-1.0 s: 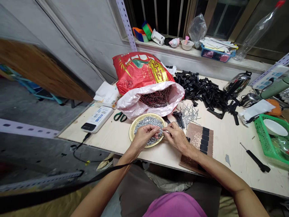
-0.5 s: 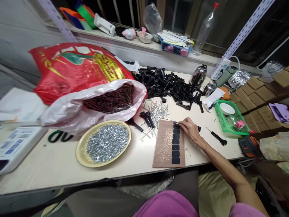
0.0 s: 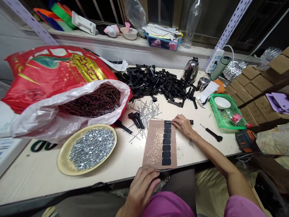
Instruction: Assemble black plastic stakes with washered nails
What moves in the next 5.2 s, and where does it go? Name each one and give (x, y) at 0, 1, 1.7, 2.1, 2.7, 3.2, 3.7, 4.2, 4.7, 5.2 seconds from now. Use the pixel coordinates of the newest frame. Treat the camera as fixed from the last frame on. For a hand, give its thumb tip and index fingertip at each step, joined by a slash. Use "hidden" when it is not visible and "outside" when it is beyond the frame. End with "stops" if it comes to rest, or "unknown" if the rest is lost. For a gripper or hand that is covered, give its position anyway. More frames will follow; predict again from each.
black plastic stake with nail: (182, 122) (182, 137) (176, 206) hidden hidden hidden hidden hidden hidden hidden
black plastic stake with nail: (125, 128) (125, 128) (125, 128) (125, 128) (124, 119) (128, 130) (127, 132) (131, 131) (133, 132) (134, 132)
left hand: (155, 179)/(160, 177) (150, 159)/(153, 152) (150, 176)/(155, 171) unknown
right hand: (171, 122)/(171, 124) (170, 144)/(169, 148) (156, 188)/(160, 194) (143, 199)/(139, 207) (125, 127)/(124, 129) (105, 135)/(97, 133) (100, 137)/(95, 136) (104, 135)/(108, 136) (107, 134)/(112, 135) (108, 136)/(112, 135)

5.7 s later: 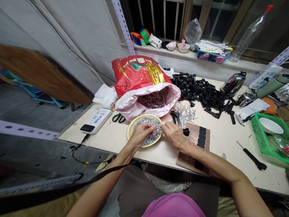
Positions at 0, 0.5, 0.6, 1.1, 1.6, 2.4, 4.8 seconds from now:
black plastic stake with nail: (176, 131) (173, 131) (173, 131) (174, 131) (174, 131) (176, 131) (221, 134)
left hand: (158, 127)/(154, 127) (158, 126)/(154, 126) (158, 126)/(154, 126) (157, 125)/(154, 126) (158, 125)/(156, 127) (159, 126)/(155, 129) (185, 211)/(190, 186)
right hand: (161, 128)/(161, 130) (158, 128)/(159, 128) (158, 128)/(159, 127) (158, 128)/(158, 129) (159, 128)/(159, 129) (160, 128)/(160, 130) (209, 129)/(207, 131)

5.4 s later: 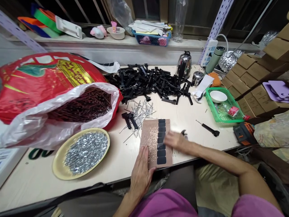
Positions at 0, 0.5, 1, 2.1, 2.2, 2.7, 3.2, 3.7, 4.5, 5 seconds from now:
black plastic stake with nail: (127, 120) (127, 120) (127, 120) (127, 120) (127, 120) (124, 115) (116, 124) (108, 136) (114, 134) (119, 134)
left hand: (153, 165)/(147, 149) (154, 167)/(145, 149) (154, 165)/(146, 148) outside/(19, 201) (27, 185)/(42, 178) (87, 138)/(92, 137) (85, 136)/(89, 137) (64, 145)/(73, 143) (66, 144)/(75, 142) (72, 140)/(81, 141)
right hand: (166, 136)/(165, 139) (165, 142)/(164, 144) (163, 133)/(164, 138) (135, 200)/(136, 208) (135, 166)/(133, 171) (128, 124)/(128, 128) (101, 124)/(92, 122) (88, 143)/(73, 143) (93, 140)/(81, 140) (98, 140)/(89, 139)

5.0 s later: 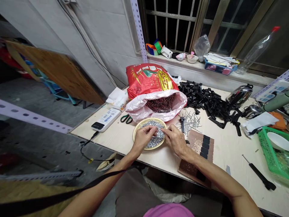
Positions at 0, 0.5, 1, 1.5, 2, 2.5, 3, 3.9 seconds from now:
left hand: (158, 127)/(157, 130) (161, 130)/(158, 130) (161, 131)/(157, 132) (162, 132)/(157, 134) (162, 133)/(156, 134) (162, 135)/(157, 137) (162, 134)/(157, 134) (159, 130)/(157, 131)
right hand: (164, 133)/(159, 130) (165, 134)/(162, 133) (163, 133)/(164, 134) (164, 134)/(164, 136) (164, 135)/(163, 136) (161, 136)/(161, 140) (162, 138)/(162, 136) (165, 135)/(162, 134)

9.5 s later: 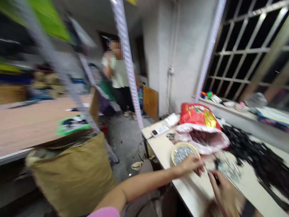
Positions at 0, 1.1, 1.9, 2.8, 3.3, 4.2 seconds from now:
black plastic stake with nail: (216, 179) outside outside outside outside outside
left hand: (208, 163)/(203, 170) outside outside/(227, 214) outside/(226, 215) outside/(226, 213) (154, 180)/(154, 185)
right hand: (210, 174)/(207, 176) outside outside outside outside outside

